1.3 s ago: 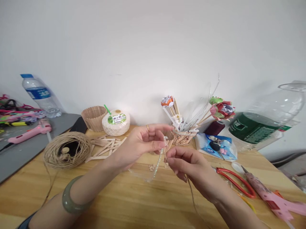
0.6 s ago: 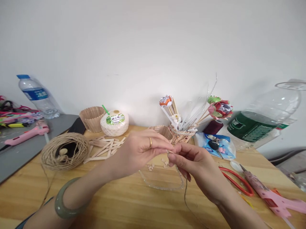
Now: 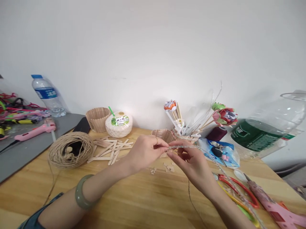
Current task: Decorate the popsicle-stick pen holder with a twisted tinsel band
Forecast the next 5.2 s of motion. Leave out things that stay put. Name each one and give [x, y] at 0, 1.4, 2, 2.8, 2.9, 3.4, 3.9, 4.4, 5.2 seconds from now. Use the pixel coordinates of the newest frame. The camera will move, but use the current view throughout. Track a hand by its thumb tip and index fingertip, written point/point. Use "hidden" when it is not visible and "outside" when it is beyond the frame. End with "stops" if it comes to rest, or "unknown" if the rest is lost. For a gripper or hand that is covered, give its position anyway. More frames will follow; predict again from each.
silver tinsel pipe cleaner: [210, 159] [220, 208] [224, 187] [209, 173] [209, 172] [216, 172] [215, 160] [208, 156] [212, 164]
length of jute twine: [189, 192] [205, 203] [203, 200] [206, 203] [206, 200] [210, 203] [196, 195] [203, 199] [204, 198]
left hand: [166, 147]/[170, 148] [176, 162]/[170, 171] [170, 155]/[171, 161] [173, 149]/[171, 167] [172, 154]/[170, 168] [174, 159]/[170, 164] [167, 156]/[171, 152] [169, 137]/[170, 159] [163, 147]/[170, 148]
right hand: [169, 151]/[167, 147] [183, 167]/[170, 166] [183, 162]/[176, 162] [176, 158]/[168, 160] [177, 159]/[169, 158] [180, 160]/[172, 159] [178, 148]/[176, 156] [175, 149]/[173, 153] [178, 147]/[176, 155]

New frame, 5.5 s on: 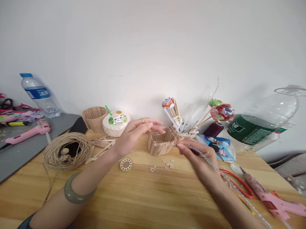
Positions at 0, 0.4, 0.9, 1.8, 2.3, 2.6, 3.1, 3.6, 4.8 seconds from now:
silver tinsel pipe cleaner: [210, 163] [202, 174] [199, 151] [194, 158] [191, 156] [193, 156] [197, 168] [195, 164] [179, 159]
length of jute twine: [213, 197] [199, 198] [191, 203] [181, 176] [182, 173] [184, 172] [197, 193] [192, 192] [197, 198]
left hand: [157, 126]/[165, 127] [169, 150]/[167, 164] [162, 149]/[164, 155] [152, 146]/[154, 145] [153, 145]/[157, 144] [155, 145]/[159, 137] [168, 163]/[169, 170] [158, 157]/[160, 160] [172, 173]/[171, 183]
right hand: [177, 145]/[176, 150] [173, 155]/[166, 156] [173, 149]/[178, 161] [170, 146]/[167, 146] [169, 145]/[166, 145] [171, 147]/[168, 147] [170, 161]/[165, 158] [171, 156]/[166, 155] [170, 163]/[167, 168]

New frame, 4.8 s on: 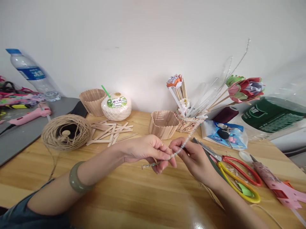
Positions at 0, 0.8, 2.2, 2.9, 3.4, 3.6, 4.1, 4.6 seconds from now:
silver tinsel pipe cleaner: [184, 144] [186, 138] [191, 144] [187, 144] [182, 147] [181, 146] [178, 147] [177, 149]
length of jute twine: [203, 186] [195, 178] [195, 181] [196, 180] [198, 181] [198, 180] [197, 180] [204, 185]
left hand: [174, 158]/[173, 169] [171, 153]/[170, 158] [174, 154]/[171, 159] [174, 142]/[175, 158] [175, 160]/[168, 156] [174, 166]/[166, 156] [175, 153]/[175, 160] [174, 166]/[165, 156]

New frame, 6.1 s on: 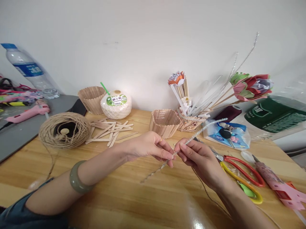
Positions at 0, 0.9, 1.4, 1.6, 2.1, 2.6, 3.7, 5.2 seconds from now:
length of jute twine: [203, 186] [201, 185] [201, 184] [200, 184] [200, 183] [198, 182] [200, 179] [212, 189]
left hand: [177, 159]/[173, 161] [177, 150]/[175, 163] [174, 163]/[173, 162] [175, 162]/[174, 155] [172, 153]/[162, 140] [171, 148]/[170, 153] [174, 143]/[173, 163] [177, 149]/[174, 160]
right hand: [180, 144]/[174, 152] [177, 148]/[173, 155] [177, 150]/[169, 148] [176, 153]/[169, 144] [175, 149]/[172, 154] [175, 146]/[175, 157] [174, 148]/[173, 159] [174, 148]/[173, 157]

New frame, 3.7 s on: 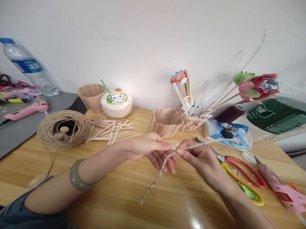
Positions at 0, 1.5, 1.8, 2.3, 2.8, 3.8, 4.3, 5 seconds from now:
silver tinsel pipe cleaner: [174, 152] [173, 154] [173, 152] [173, 154] [172, 157] [173, 154] [172, 154] [170, 160]
length of jute twine: [203, 181] [216, 191] [218, 192] [218, 193] [216, 191] [213, 190] [206, 185] [205, 185]
left hand: [177, 144]/[175, 164] [179, 150]/[176, 161] [176, 160]/[170, 156] [178, 144]/[177, 160] [179, 156]/[176, 165] [178, 152]/[178, 160] [178, 164]/[168, 157] [177, 157]/[175, 164]

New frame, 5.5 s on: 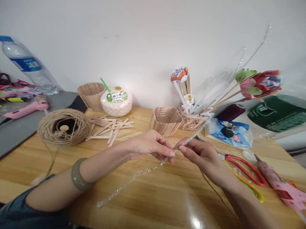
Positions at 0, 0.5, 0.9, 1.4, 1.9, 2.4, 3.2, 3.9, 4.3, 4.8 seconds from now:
silver tinsel pipe cleaner: [169, 156] [168, 151] [168, 154] [166, 155] [167, 160] [170, 152] [173, 151] [176, 150] [177, 150] [176, 144]
length of jute twine: [207, 182] [211, 183] [211, 185] [209, 185] [210, 185] [213, 186] [215, 192] [206, 189] [204, 188] [204, 186]
left hand: [178, 155]/[173, 157] [176, 157]/[168, 152] [178, 148]/[174, 163] [178, 157]/[173, 159] [179, 149]/[176, 162] [175, 158]/[171, 154] [180, 152]/[177, 161] [174, 152]/[174, 148] [176, 149]/[173, 153] [173, 143]/[173, 142]
right hand: [178, 146]/[173, 153] [176, 148]/[176, 155] [175, 148]/[175, 156] [176, 149]/[177, 155] [176, 150]/[176, 155] [177, 159]/[173, 154] [181, 153]/[175, 155] [182, 150]/[178, 148] [179, 150]/[172, 148] [180, 145]/[176, 145]

